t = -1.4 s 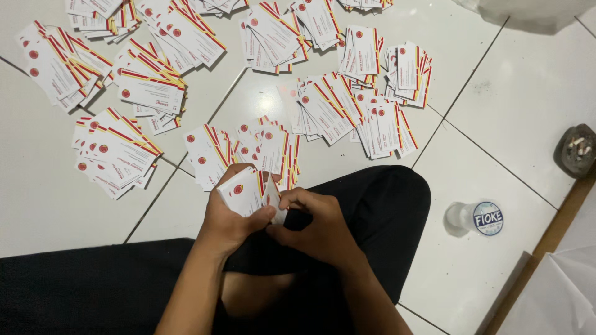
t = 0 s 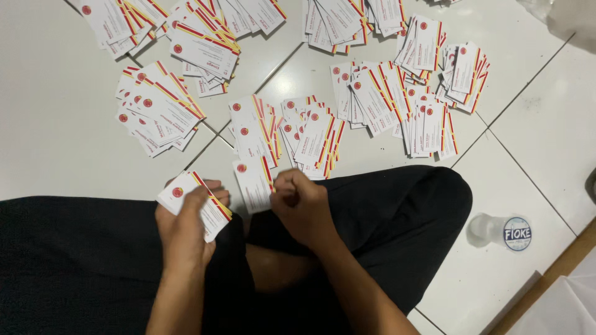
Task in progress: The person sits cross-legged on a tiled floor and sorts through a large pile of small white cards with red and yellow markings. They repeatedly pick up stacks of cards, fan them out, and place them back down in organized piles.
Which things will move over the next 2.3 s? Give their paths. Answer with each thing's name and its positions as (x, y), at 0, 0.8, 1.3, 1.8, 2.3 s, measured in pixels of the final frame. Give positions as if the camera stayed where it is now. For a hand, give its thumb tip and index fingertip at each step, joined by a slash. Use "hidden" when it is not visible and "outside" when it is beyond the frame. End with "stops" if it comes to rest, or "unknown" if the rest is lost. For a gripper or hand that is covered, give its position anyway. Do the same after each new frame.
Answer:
stack of white cards with red and yellow markings: (195, 205) (213, 206) (195, 212) (187, 210) (203, 216)
white card with red and yellow markings: (255, 184) (249, 190) (244, 195) (248, 229) (257, 188)
left hand: (208, 190)/(205, 181) (208, 191)/(211, 182) (206, 211)/(204, 191) (217, 213)/(211, 185) (211, 220)/(210, 201)
right hand: (279, 192)/(276, 189) (229, 211)/(239, 186) (222, 200)/(234, 181) (247, 224)/(243, 215) (259, 181)/(258, 179)

